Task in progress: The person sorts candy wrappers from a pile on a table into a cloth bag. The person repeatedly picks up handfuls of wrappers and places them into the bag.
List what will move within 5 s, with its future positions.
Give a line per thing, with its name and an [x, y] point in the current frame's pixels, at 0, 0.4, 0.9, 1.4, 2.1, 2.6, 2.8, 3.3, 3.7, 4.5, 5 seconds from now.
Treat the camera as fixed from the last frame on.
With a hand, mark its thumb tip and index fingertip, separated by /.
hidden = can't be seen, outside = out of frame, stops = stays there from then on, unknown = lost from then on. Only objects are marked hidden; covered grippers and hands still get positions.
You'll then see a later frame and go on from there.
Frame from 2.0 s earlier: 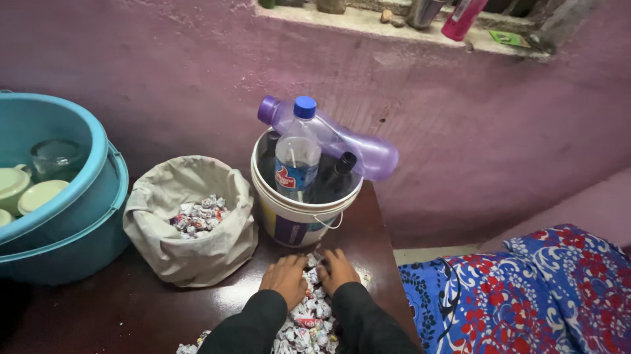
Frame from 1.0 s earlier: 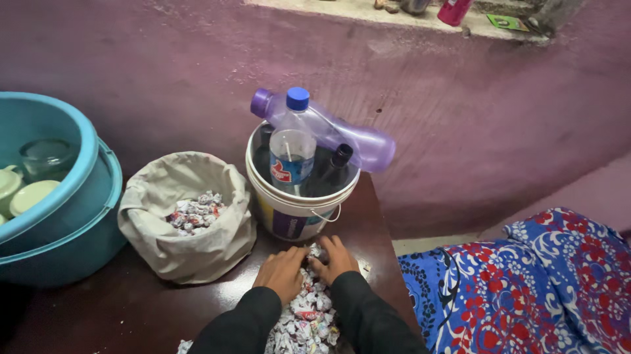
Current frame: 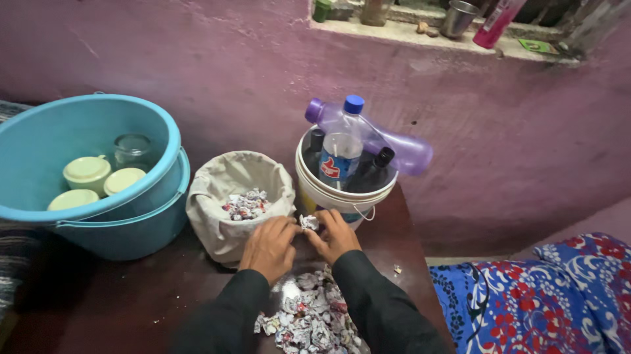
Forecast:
white crumpled wrapper: [309, 222] [281, 202] [264, 201] hidden hidden hidden hidden hidden hidden hidden hidden
left hand: [289, 247]/[297, 229] [258, 230]/[259, 203] [246, 238]/[248, 210] [253, 246]/[250, 213] [261, 251]/[257, 210] [298, 271]/[309, 241] [311, 274]/[322, 244] [319, 269]/[330, 246] [317, 271]/[328, 247] [320, 263]/[330, 244] [309, 258]/[320, 238]
right hand: [308, 233]/[315, 217] [280, 215]/[288, 198] [263, 212]/[270, 193] [269, 215]/[277, 194] [345, 258]/[344, 250] [369, 279]/[369, 272] [368, 282]/[368, 273] [370, 287]/[367, 276] [361, 288]/[355, 274] [360, 292]/[363, 276] [348, 274]/[350, 266]

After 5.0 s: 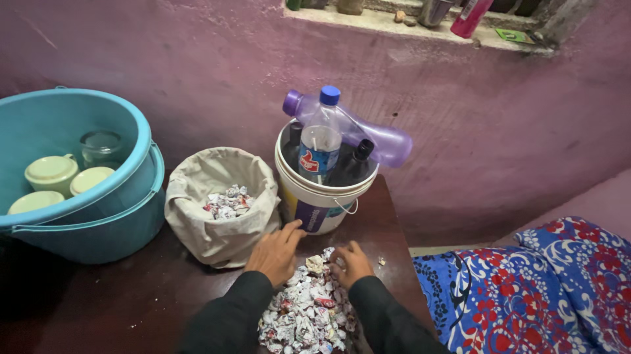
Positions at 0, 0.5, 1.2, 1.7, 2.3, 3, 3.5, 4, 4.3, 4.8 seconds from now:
small crumpled wrapper: [338, 263] [297, 227] [242, 207] hidden hidden hidden hidden hidden hidden hidden
left hand: [291, 253]/[301, 232] [263, 235]/[273, 210] [212, 239]/[214, 214] [210, 245]/[209, 219] [244, 259]/[248, 241] [284, 269]/[289, 248] [291, 271]/[295, 250] [291, 270]/[296, 253] [291, 275]/[296, 256] [274, 271]/[279, 251]
right hand: [332, 267]/[334, 259] [293, 236]/[290, 224] [239, 216]/[241, 203] [245, 218]/[246, 205] [293, 236]/[291, 227] [345, 271]/[344, 257] [342, 283]/[336, 271] [346, 277]/[343, 267] [343, 274]/[342, 262] [303, 256]/[304, 245]

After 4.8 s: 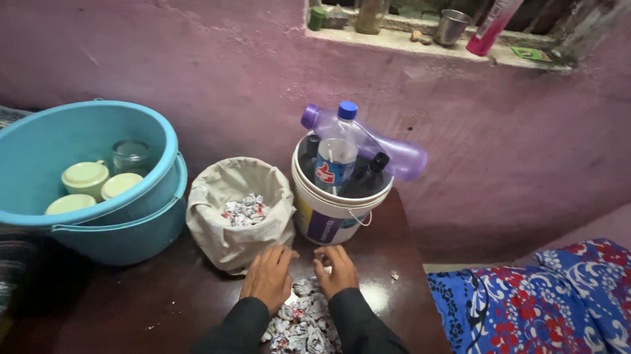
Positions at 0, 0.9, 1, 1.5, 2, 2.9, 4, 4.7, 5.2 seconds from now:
small crumpled wrapper: hidden hidden hidden hidden hidden hidden hidden [297, 247] [269, 229]
left hand: [288, 276]/[293, 256] [232, 242]/[234, 221] [231, 245]/[231, 227] [238, 251]/[236, 231] [260, 280]/[266, 249] [300, 303]/[301, 283] [297, 288]/[294, 274] [286, 241]/[284, 228] [247, 223]/[248, 219]
right hand: [316, 263]/[318, 251] [243, 221]/[247, 212] [238, 220]/[242, 210] [251, 226]/[255, 213] [293, 246]/[295, 237] [354, 294]/[356, 284] [336, 284]/[343, 277] [295, 250]/[301, 243] [265, 233]/[275, 225]

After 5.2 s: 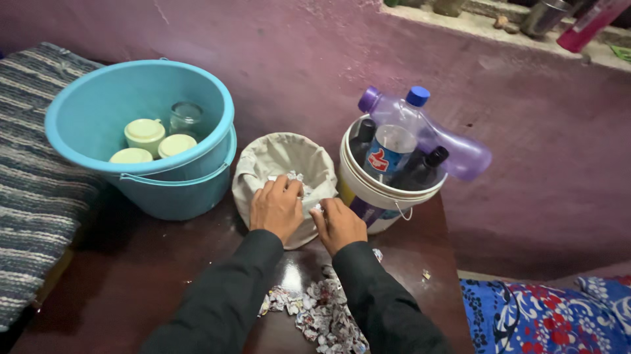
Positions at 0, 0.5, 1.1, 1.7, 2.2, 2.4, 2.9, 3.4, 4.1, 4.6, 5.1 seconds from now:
small crumpled wrapper: [317, 208] [300, 190] hidden hidden hidden hidden hidden hidden hidden hidden hidden
left hand: [296, 199]/[298, 195] [279, 197]/[279, 191] [280, 198]/[280, 194] [312, 223]/[315, 218] [335, 256]/[338, 249] [333, 267]/[337, 259] [335, 270]/[340, 263] [337, 270]/[342, 264] [329, 254]/[335, 242] [308, 229]/[312, 220] [283, 226]/[286, 201]
right hand: [312, 211]/[322, 206] [295, 196]/[308, 191] [297, 193]/[313, 187] [334, 229]/[339, 229] [379, 268]/[382, 267] [383, 284]/[384, 278] [371, 288]/[367, 277] [371, 287]/[370, 279] [364, 256]/[366, 248] [341, 217]/[341, 207] [302, 194]/[303, 184]

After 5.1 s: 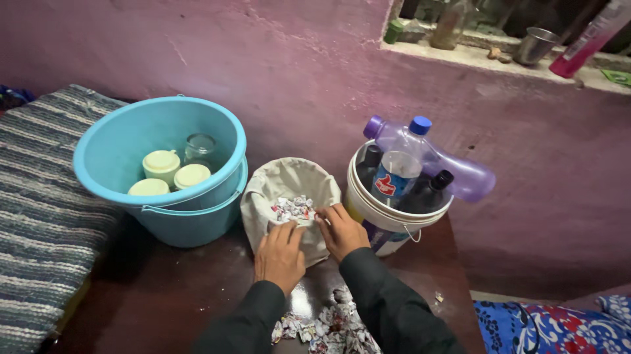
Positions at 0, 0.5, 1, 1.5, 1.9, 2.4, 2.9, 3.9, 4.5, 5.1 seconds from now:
left hand: [300, 253]/[303, 228] [295, 261]/[302, 233] [302, 266]/[302, 233] [339, 302]/[345, 271] [356, 310]/[360, 282] [353, 304]/[358, 280] [355, 300]/[359, 277] [312, 246]/[302, 212] [313, 256]/[305, 219] [345, 305]/[347, 274]
right hand: [318, 221]/[318, 212] [313, 227]/[315, 212] [325, 245]/[326, 232] [371, 288]/[370, 277] [391, 313]/[389, 301] [385, 306]/[381, 295] [387, 303]/[388, 297] [319, 217]/[317, 208] [325, 227]/[323, 209] [385, 284]/[379, 272]

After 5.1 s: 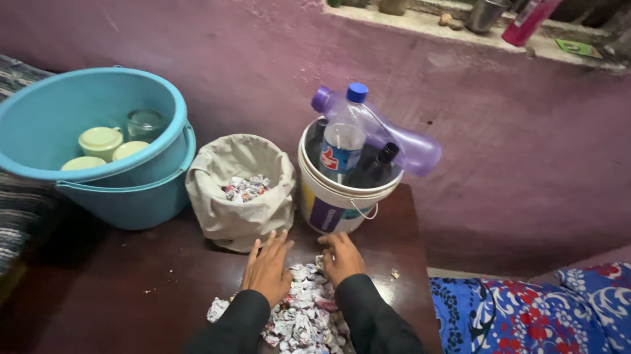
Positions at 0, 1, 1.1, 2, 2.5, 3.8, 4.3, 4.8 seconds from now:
beige crumpled wrapper: [320, 261] [320, 261] [320, 261] [331, 263] [315, 258] [293, 240] [276, 216] [268, 193]
left hand: [286, 273]/[290, 243] [325, 266]/[326, 254] [328, 265]/[328, 254] [330, 257]/[334, 250] [308, 257]/[311, 244] [276, 249]/[274, 239] [254, 221]/[253, 210] [234, 208]/[235, 194]
right hand: [327, 252]/[321, 241] [342, 279]/[341, 271] [341, 278]/[341, 270] [335, 271]/[340, 256] [315, 268]/[323, 250] [281, 250]/[286, 241] [262, 225]/[269, 210] [254, 202]/[262, 182]

